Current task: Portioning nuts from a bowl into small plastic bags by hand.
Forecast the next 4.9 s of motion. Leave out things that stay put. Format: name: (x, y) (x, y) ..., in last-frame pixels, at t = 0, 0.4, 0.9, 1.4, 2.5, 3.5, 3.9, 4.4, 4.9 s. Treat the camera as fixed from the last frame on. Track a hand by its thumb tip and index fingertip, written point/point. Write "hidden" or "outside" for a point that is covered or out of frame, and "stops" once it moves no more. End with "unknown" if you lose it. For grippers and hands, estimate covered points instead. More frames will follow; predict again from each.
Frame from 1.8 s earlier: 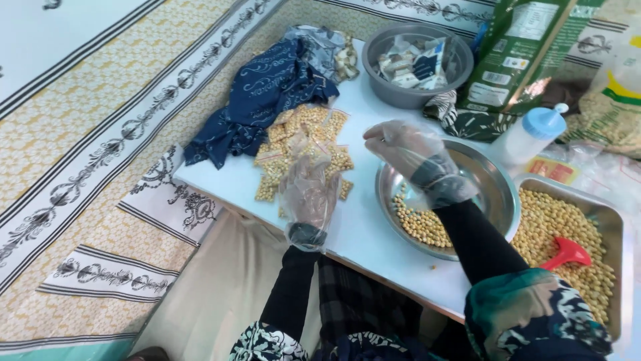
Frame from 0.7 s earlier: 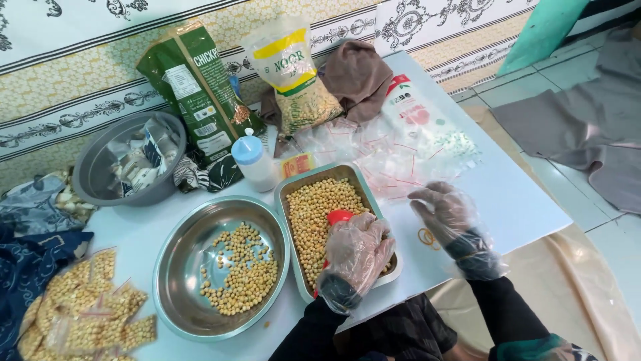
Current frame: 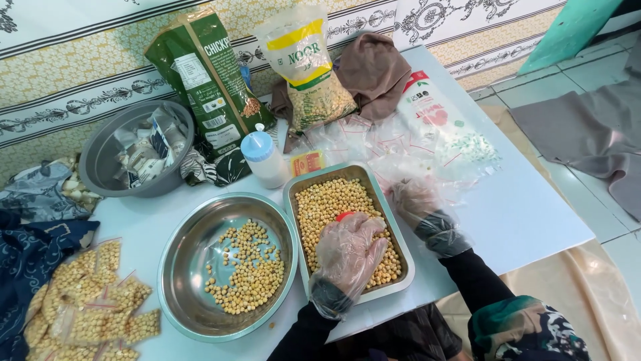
small clear zip bag: hidden hidden hidden (424, 183) (407, 177) (255, 262) (217, 284) (178, 303) (201, 304)
red plastic scoop: (344, 219) (347, 218) (354, 218) (353, 219) (350, 230) stops
left hand: (381, 238)/(381, 227) (374, 240)/(376, 225) (366, 239)/(370, 225) (362, 241)/(364, 228) (362, 248)/(344, 214) (281, 302)/(239, 258) (246, 287)/(208, 260) (209, 304)/(170, 280) (230, 299)/(202, 274)
right hand: (392, 189)/(393, 195) (394, 204)/(391, 200) (421, 174)/(421, 167) (441, 169)/(441, 176) (414, 164)/(413, 171) (262, 246)/(261, 250) (237, 256)/(239, 246) (221, 283)/(223, 253) (259, 288)/(264, 273)

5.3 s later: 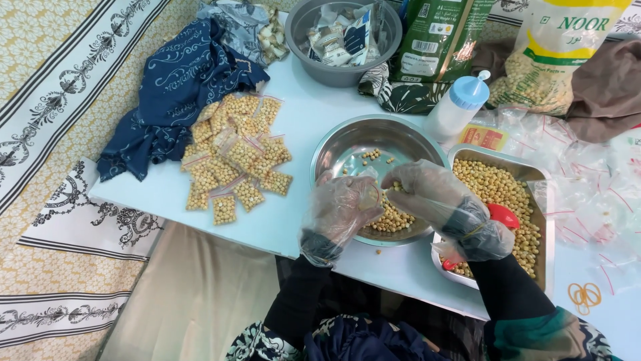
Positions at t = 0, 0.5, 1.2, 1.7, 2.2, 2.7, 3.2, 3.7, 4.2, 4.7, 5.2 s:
small clear zip bag: (369, 197) (368, 197) (358, 194) (375, 200) (373, 198) (371, 198) (376, 196) (370, 196) (386, 192) (380, 188) (373, 183)
left hand: (385, 211)/(372, 181) (386, 218)/(367, 187) (378, 210)/(364, 175) (390, 215)/(375, 192) (392, 218)/(378, 187) (384, 211)/(373, 190) (387, 211)/(370, 188) (389, 211)/(375, 187) (400, 206)/(392, 188) (392, 203)/(384, 181) (381, 196)/(374, 178)
right hand: (386, 195)/(381, 187) (384, 189)/(376, 179) (382, 219)/(385, 211) (387, 196)/(384, 185) (392, 197)/(391, 189) (384, 220)/(385, 212) (384, 190)/(376, 180) (376, 207)/(378, 196) (406, 178)/(396, 175) (406, 170)/(399, 159) (373, 227)/(384, 214)

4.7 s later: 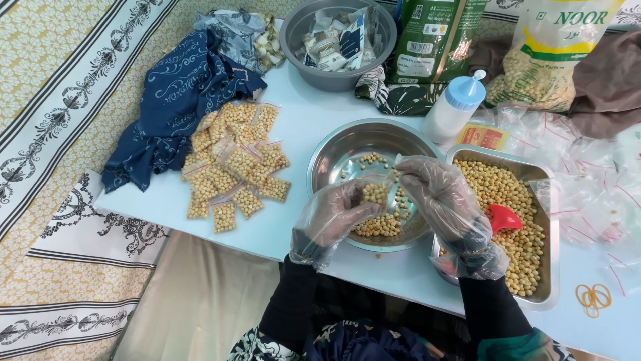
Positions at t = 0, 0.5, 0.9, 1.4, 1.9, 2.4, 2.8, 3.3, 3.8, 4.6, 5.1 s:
small clear zip bag: (376, 192) (368, 187) (371, 186) (359, 187) (362, 195) (365, 196) (370, 199) (370, 198) (369, 195) (380, 184) (388, 178)
left hand: (387, 207)/(379, 184) (376, 200)/(369, 182) (371, 198)/(369, 181) (379, 193)/(366, 168) (386, 202)/(366, 168) (391, 199)/(373, 170) (394, 197)/(378, 172) (397, 193)/(385, 175) (391, 203)/(379, 183) (384, 203)/(381, 170) (391, 194)/(381, 171)
right hand: (401, 173)/(394, 162) (371, 230)/(383, 217) (388, 185)/(384, 179) (373, 199)/(372, 188) (369, 223)/(376, 202) (378, 225)/(379, 215) (383, 190)/(379, 185) (377, 186)/(364, 180) (380, 182)/(377, 175) (373, 184)/(373, 172) (375, 187)/(380, 186)

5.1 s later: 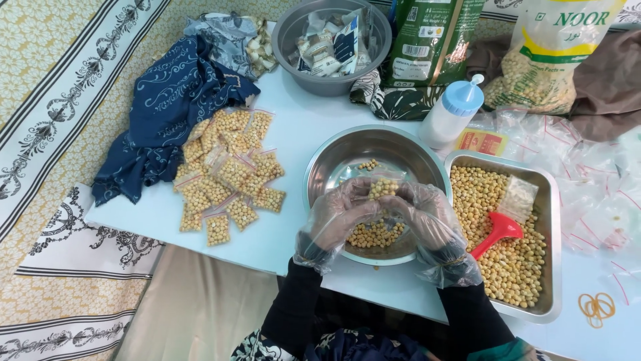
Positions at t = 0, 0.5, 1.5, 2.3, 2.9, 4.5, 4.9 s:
small clear zip bag: (384, 188) (386, 185) (381, 186) (383, 195) (381, 200) stops
left hand: (387, 204)/(377, 180) (390, 204)/(380, 178) (384, 198)/(377, 181) (384, 196)/(379, 186) (379, 193)/(375, 191) (381, 195)/(374, 200) (375, 188)/(372, 195)
right hand: (371, 197)/(376, 195) (374, 199)/(381, 198) (372, 194)/(372, 192) (371, 198)/(376, 195) (376, 200)/(371, 198) (388, 192)/(382, 193) (394, 191)/(391, 195)

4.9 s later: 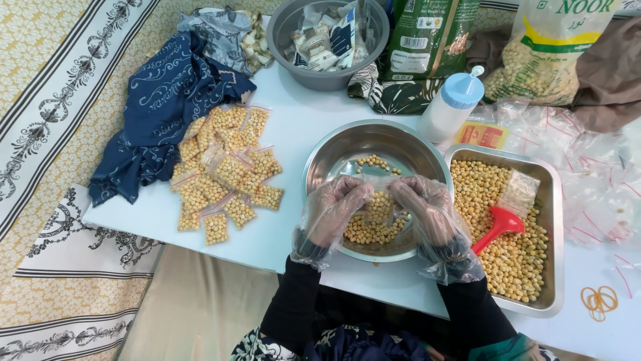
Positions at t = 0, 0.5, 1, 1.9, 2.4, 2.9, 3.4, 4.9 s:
small clear zip bag: (379, 201) (379, 201) (381, 203) (380, 204) (383, 188) (381, 185) (384, 183) (385, 194)
left hand: (372, 185)/(369, 191) (374, 185)/(370, 191) (374, 188)/(373, 190) (374, 190)/(374, 190) (376, 187)/(371, 182) (380, 193)/(372, 187) (378, 190)/(369, 185) (389, 193)/(376, 162)
right hand: (391, 186)/(389, 191) (389, 186)/(388, 189) (384, 189)/(382, 197) (383, 196)/(382, 200) (370, 204)/(378, 203) (375, 197)/(376, 198) (370, 193)/(372, 192) (382, 188)/(384, 195)

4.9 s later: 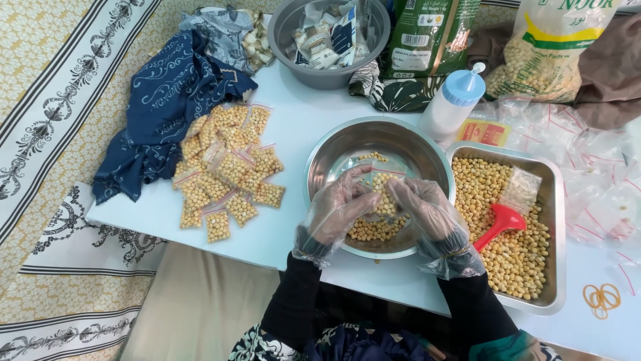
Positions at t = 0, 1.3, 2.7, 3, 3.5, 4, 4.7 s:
small clear zip bag: (386, 193) (367, 180) (268, 220) stops
small clear zip bag: (521, 190) (521, 190) (521, 190) (521, 190) (521, 190) (516, 191) (495, 202)
left hand: (389, 192)/(377, 161) (369, 190)/(358, 160) (269, 245)/(263, 227) (280, 231)/(275, 215) (442, 216)/(449, 204) (502, 224)/(509, 218) (505, 231)/(510, 182)
right hand: (383, 187)/(385, 194) (361, 192)/(367, 199) (268, 210)/(275, 202) (278, 209)/(281, 200) (476, 197)/(475, 188) (516, 213)/(527, 212) (495, 217)/(495, 226)

